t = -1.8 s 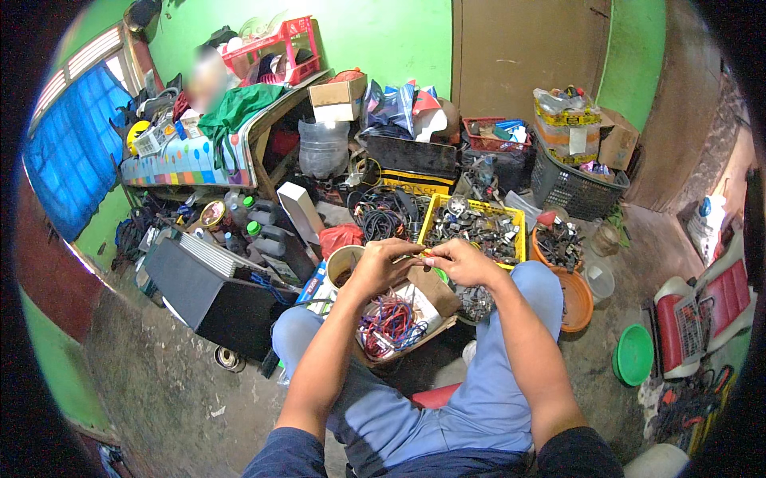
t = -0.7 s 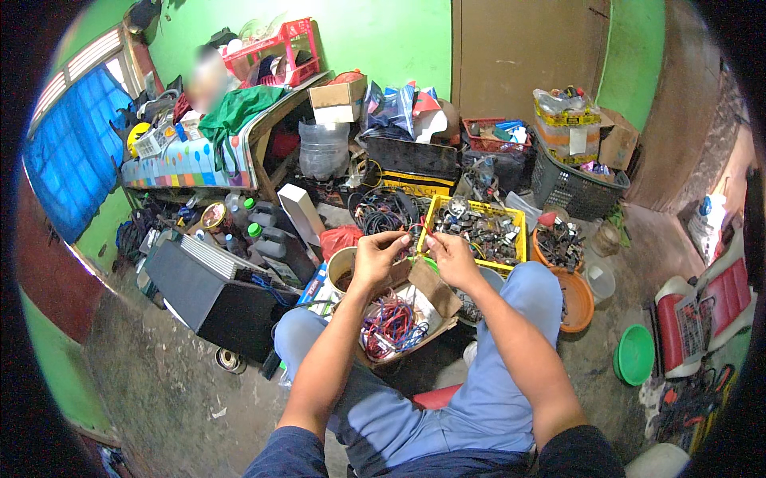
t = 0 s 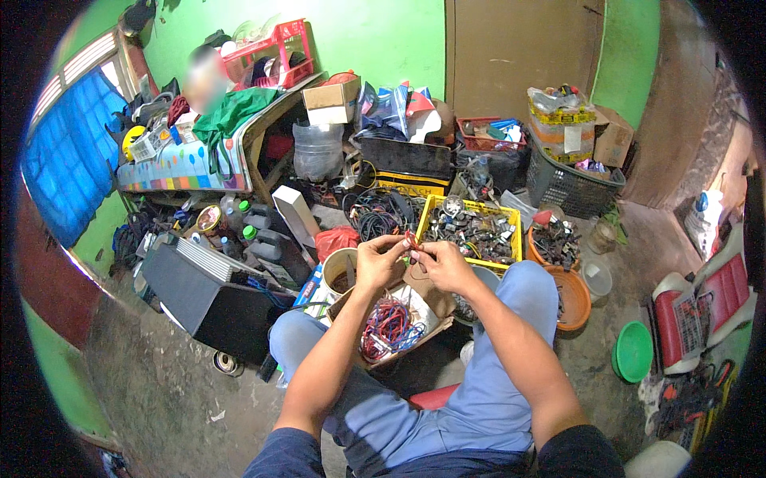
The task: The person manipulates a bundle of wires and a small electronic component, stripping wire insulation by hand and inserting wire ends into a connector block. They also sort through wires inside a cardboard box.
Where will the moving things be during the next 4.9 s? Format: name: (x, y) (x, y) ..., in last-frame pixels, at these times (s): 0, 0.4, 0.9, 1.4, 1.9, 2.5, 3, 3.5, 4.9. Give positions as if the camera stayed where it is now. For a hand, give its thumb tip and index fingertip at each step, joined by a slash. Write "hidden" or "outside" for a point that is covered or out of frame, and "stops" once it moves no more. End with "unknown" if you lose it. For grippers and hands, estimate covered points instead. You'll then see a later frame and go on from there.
bundle of thin red and multicolored wires: (413, 246) (419, 252) (434, 234) (446, 219) (412, 250) (405, 248) (416, 242) (488, 198) (482, 197)
left hand: (408, 242)/(408, 238) (415, 245)/(412, 229) (419, 245)/(417, 240) (419, 253)/(415, 254) (404, 243)/(402, 236) (400, 243)/(398, 242) (397, 234)/(398, 236) (372, 235)/(363, 236) (333, 226)/(327, 213)
right hand: (413, 255)/(414, 255) (422, 256)/(418, 253) (429, 233)/(427, 235) (439, 222)/(430, 229) (425, 256)/(421, 247) (417, 259)/(414, 246) (427, 240)/(430, 241) (500, 194)/(488, 206) (486, 199)/(478, 215)

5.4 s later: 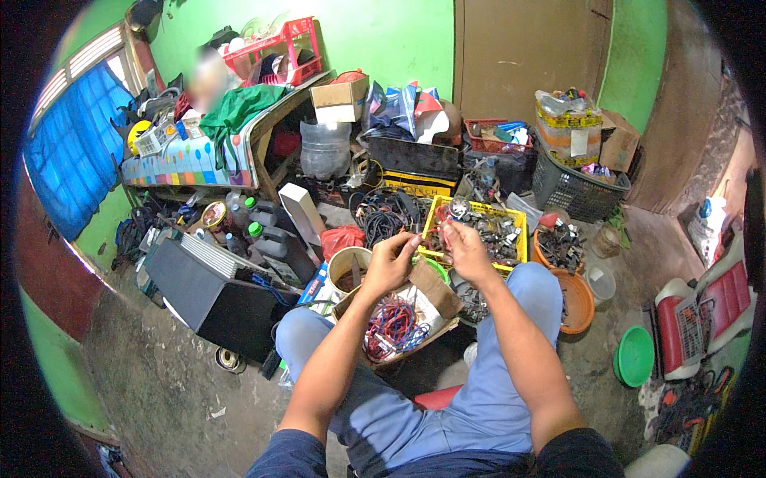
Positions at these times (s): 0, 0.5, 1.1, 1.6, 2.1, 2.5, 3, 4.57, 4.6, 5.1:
bundle of thin red and multicolored wires: (440, 231) (433, 232) (427, 239) (419, 243) (413, 253) (410, 253) (417, 251) stops
left hand: (415, 240)/(417, 239) (413, 238)/(415, 237) (424, 248)/(421, 246) (414, 240)/(419, 249) (411, 243)/(403, 252) (404, 240)/(399, 249) (412, 239)/(416, 237) (407, 238)/(405, 239) (407, 238)/(405, 239) (413, 241)/(412, 238)
right hand: (445, 224)/(439, 239) (439, 230)/(437, 246) (430, 241)/(430, 245) (427, 246)/(431, 248) (417, 260)/(425, 253) (416, 265)/(422, 255) (420, 256)/(415, 257) (421, 255)/(416, 239) (422, 255)/(418, 239) (423, 262)/(423, 255)

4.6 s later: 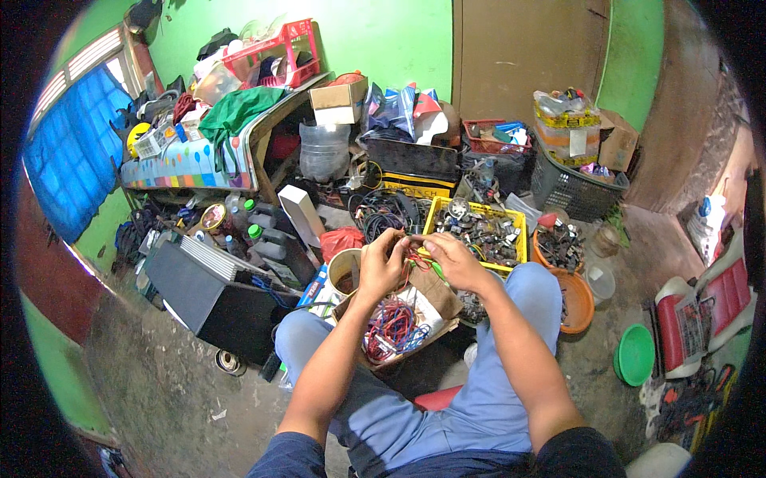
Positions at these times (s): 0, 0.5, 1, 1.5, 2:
bundle of thin red and multicolored wires: (415, 253) (414, 252) (423, 241) (424, 244) (433, 236)
left hand: (404, 240)/(402, 241) (410, 243)/(409, 240) (414, 246)/(410, 238) (418, 248)/(416, 237) (421, 251)/(417, 224)
right hand: (419, 257)/(415, 241) (421, 264)/(420, 257) (423, 250)/(424, 253) (418, 252)/(418, 258) (423, 245)/(417, 243)

